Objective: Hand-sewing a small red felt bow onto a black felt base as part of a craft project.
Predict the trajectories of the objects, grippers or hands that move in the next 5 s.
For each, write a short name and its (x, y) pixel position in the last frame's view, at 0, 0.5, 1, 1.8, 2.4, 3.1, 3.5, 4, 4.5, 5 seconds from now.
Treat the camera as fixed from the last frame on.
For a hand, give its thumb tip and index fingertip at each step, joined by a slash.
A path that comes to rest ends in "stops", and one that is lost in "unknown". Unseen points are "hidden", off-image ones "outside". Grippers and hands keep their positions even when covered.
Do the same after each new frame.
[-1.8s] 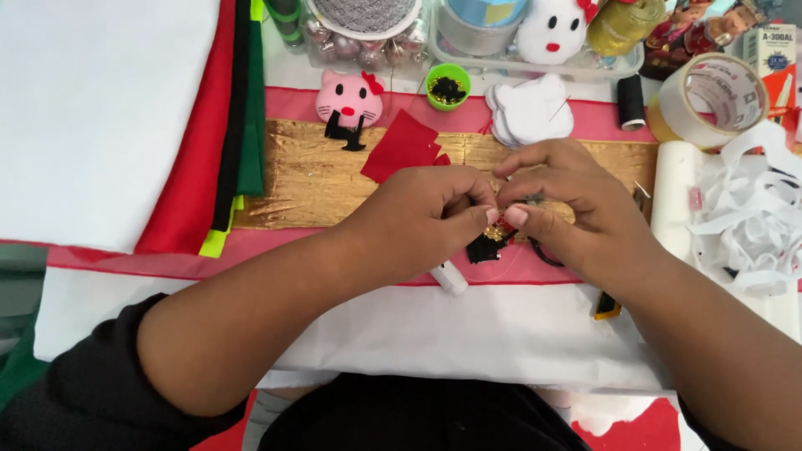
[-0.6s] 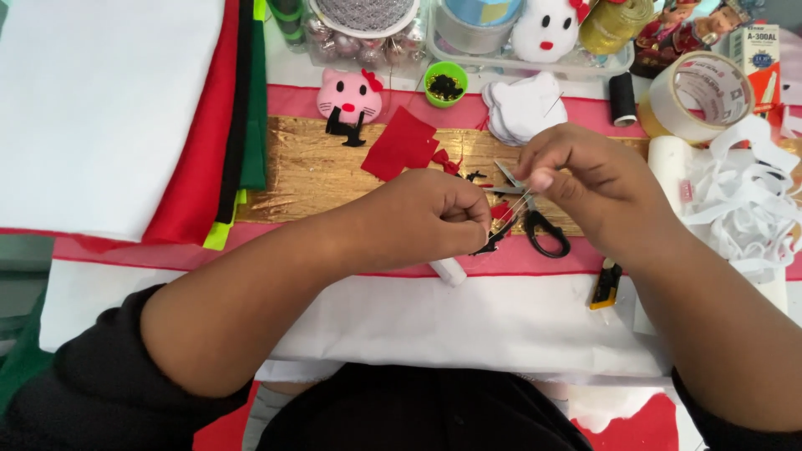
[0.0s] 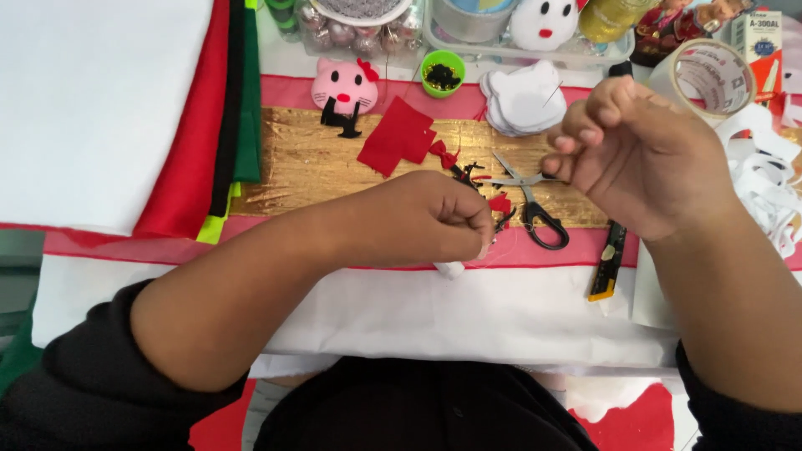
small red felt bow with white thread: hidden (463, 226) (464, 227) (484, 214) (480, 208) (472, 202) hidden hidden hidden hidden
left hand: (471, 244)/(465, 261) (494, 198)/(483, 211) (491, 198)/(483, 214) (488, 184)/(491, 200) (489, 180)/(490, 194) (484, 180)/(481, 194) (483, 196)/(482, 212) (486, 209)/(486, 219) (482, 187)/(481, 202) (483, 185)/(483, 198)
right hand: (616, 102)/(613, 125) (514, 209)/(520, 193) (513, 212)/(516, 210) (508, 192)/(504, 178) (506, 197)/(498, 174) (514, 191)/(503, 168) (526, 175)/(519, 164) (534, 172)/(522, 162) (513, 192)/(505, 172) (511, 192)/(500, 174)

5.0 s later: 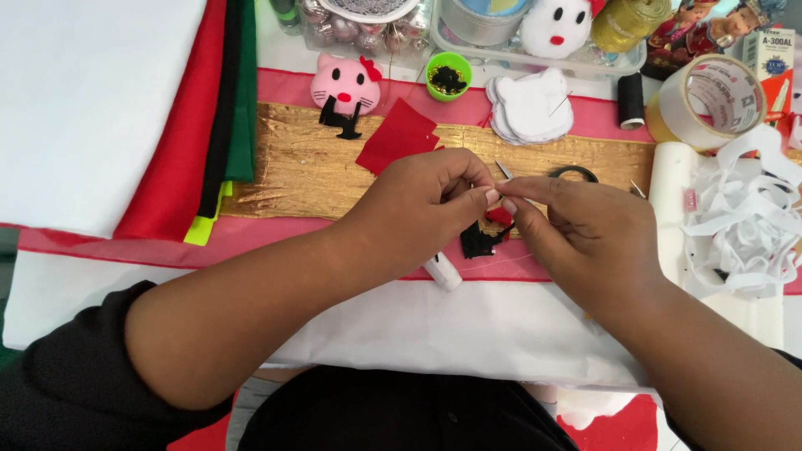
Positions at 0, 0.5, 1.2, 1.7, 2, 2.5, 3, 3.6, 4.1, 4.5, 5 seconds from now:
small red felt bow with white thread: hidden (502, 217) (504, 214) (506, 212) (507, 210) (502, 213) (499, 214) (478, 232) (466, 208) (477, 214) (452, 163)
left hand: (491, 196)/(490, 209) (496, 184)/(510, 212) (516, 208)/(528, 193) (497, 197)/(495, 186) (497, 208)/(500, 205) (516, 239)/(513, 211) (506, 233)/(525, 226) (500, 170)/(492, 173) (472, 147)/(461, 158) (482, 157)/(475, 165) (445, 126)/(448, 137)
right hand: (518, 203)/(507, 184) (512, 197)/(521, 181) (531, 193)/(529, 188) (541, 184)/(541, 195) (531, 200)/(536, 217) (526, 206)/(533, 221) (526, 219)/(528, 229) (512, 214)/(515, 223) (514, 213)/(517, 229) (528, 214)/(521, 225) (504, 206)/(507, 223)

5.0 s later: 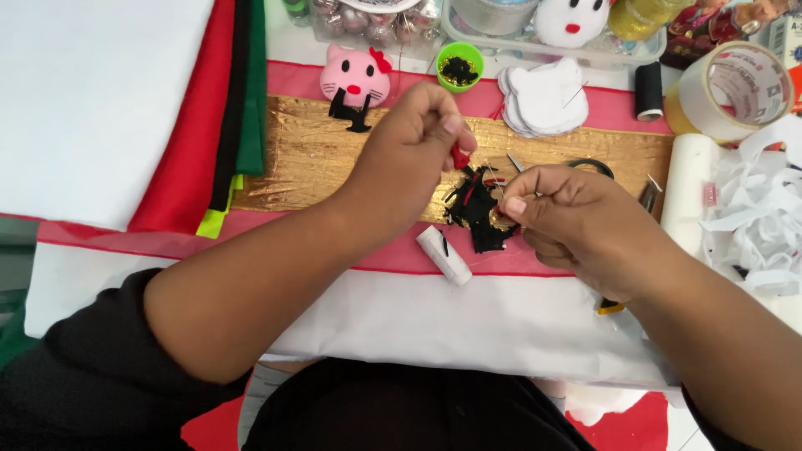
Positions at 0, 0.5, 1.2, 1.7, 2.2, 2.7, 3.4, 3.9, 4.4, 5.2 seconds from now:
small red felt bow with white thread: (460, 157) (451, 121) (442, 129) (453, 153) (453, 149) (511, 160) (497, 124) (515, 208) (545, 164) (508, 149)
left hand: (453, 118)/(456, 130) (364, 19)/(363, 36) (381, 15)/outside (442, 82)/(451, 65) (505, 163)/(517, 151) (483, 114)/(514, 150) (484, 140)/(488, 141) (497, 215)/(495, 219) (479, 156)/(491, 138) (493, 149)/(496, 147)
right hand: (513, 200)/(516, 217) (529, 187)/(527, 204) (573, 177)/(558, 188) (613, 155)/(590, 158) (639, 144)/(618, 151) (661, 129)/(646, 127) (530, 308)/(546, 303) (534, 206)/(523, 192) (563, 164)/(564, 163) (575, 175)/(573, 137)

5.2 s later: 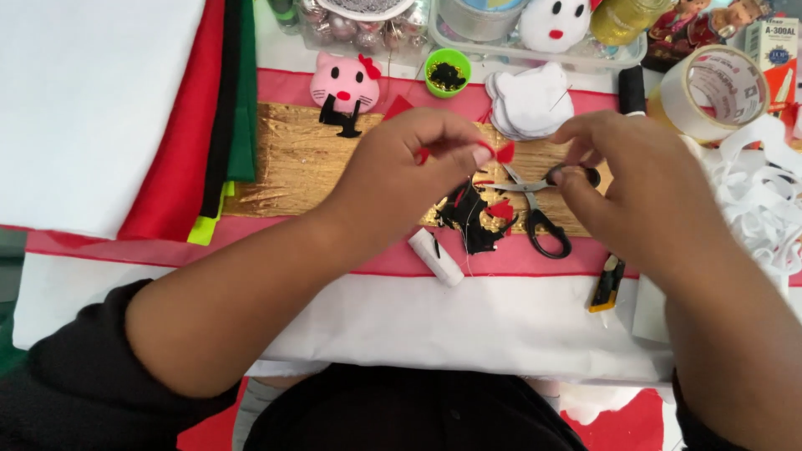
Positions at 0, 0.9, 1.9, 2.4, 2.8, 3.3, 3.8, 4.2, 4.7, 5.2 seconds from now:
small red felt bow with white thread: (497, 153) (490, 128) (490, 133) (497, 132) (496, 133) (481, 131) (507, 195) (525, 177) (527, 181) (505, 209)
black-handled scissors: (529, 189) (556, 192) (557, 188) (562, 192) (561, 192) (577, 194) (551, 158) (576, 131) (591, 143) (552, 186)
left hand: (482, 153)/(486, 151) (458, 119)/(477, 118) (462, 122)/(479, 122) (436, 117)/(480, 121) (442, 117)/(477, 123) (456, 130)/(467, 133) (496, 186)/(492, 190) (469, 173)/(492, 154) (512, 205)/(515, 208) (508, 185)/(507, 202)
right hand: (563, 177)/(561, 140) (596, 225)/(559, 184) (588, 215)/(557, 176) (596, 211)/(557, 180) (595, 212)/(556, 180) (600, 220)/(563, 179) (522, 207)/(552, 140) (544, 188)/(569, 124) (541, 193)/(602, 134) (520, 222)/(555, 170)

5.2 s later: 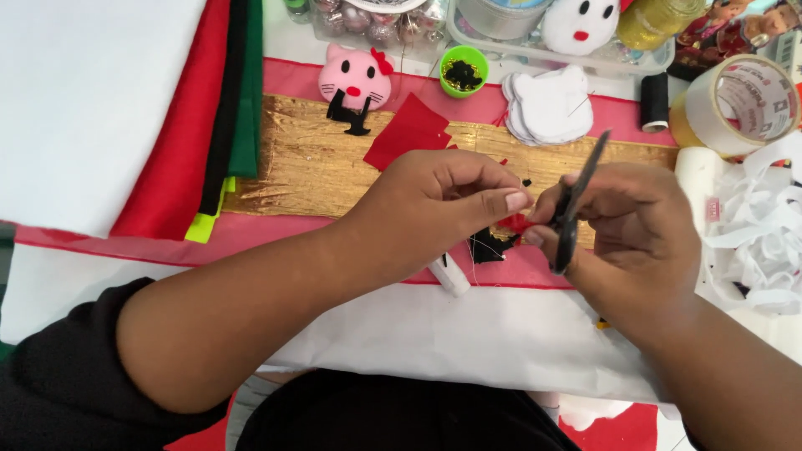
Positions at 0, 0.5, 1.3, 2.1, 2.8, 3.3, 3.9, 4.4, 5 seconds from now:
small red felt bow with white thread: (518, 223) (506, 220) (470, 178) (475, 190) (473, 196) (471, 200) (481, 207) (496, 197) (505, 186)
black-handled scissors: (571, 204) (565, 203) (550, 211) (541, 217) (536, 221) (539, 226) (600, 144) (545, 187) (531, 199)
left hand: (522, 199)/(520, 216) (516, 191)/(520, 199) (462, 137)/(477, 148) (470, 158)/(484, 165) (453, 166)/(478, 169) (452, 167)/(474, 176) (491, 171)/(505, 131) (498, 175)/(519, 144) (467, 178)/(522, 142)
right hand: (532, 237)/(573, 185) (533, 244)/(568, 187) (570, 238)/(557, 192) (573, 239)/(544, 198) (558, 250)/(537, 205) (548, 256)/(532, 217) (573, 181)/(594, 121) (557, 224)/(541, 157) (550, 219)/(529, 187)

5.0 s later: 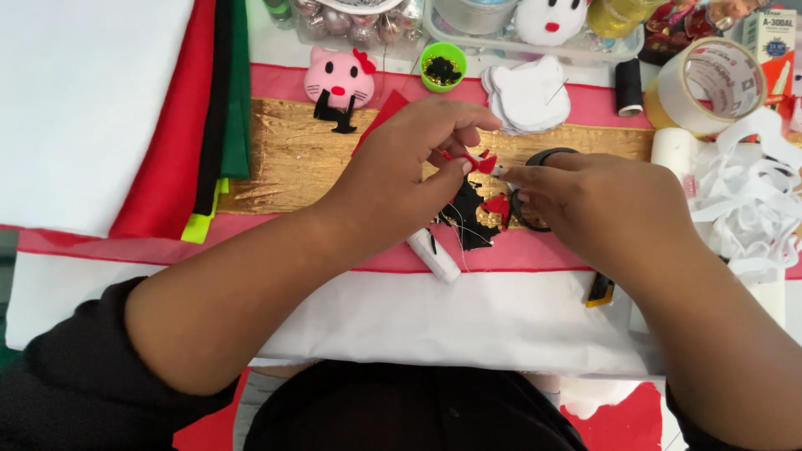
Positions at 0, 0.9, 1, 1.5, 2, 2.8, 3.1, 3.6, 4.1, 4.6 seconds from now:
small red felt bow with white thread: (480, 163) (496, 166) (503, 154) (477, 140) (436, 116) (435, 103) stops
small red felt bow: hidden hidden hidden (440, 153) (440, 153) (440, 153) (440, 153) (446, 126) (451, 136) (459, 140)
black-handled scissors: (514, 183) (492, 187) stops
left hand: (449, 163)/(497, 125) (443, 146)/(472, 120) (432, 135)/(461, 105) (383, 75)/(399, 50) (384, 137)/(382, 128) (424, 147)/(437, 128) (420, 144)/(432, 138) (423, 125)/(428, 127) (429, 135)/(434, 136) (433, 144)/(439, 148)
right hand: (535, 202)/(513, 173) (521, 166)/(515, 169) (534, 152)/(524, 154) (508, 130)/(509, 136) (474, 107)/(465, 115) (473, 95)/(461, 91) (499, 76)/(493, 67) (470, 100)/(473, 136) (488, 126)/(511, 148) (471, 148)/(475, 157)

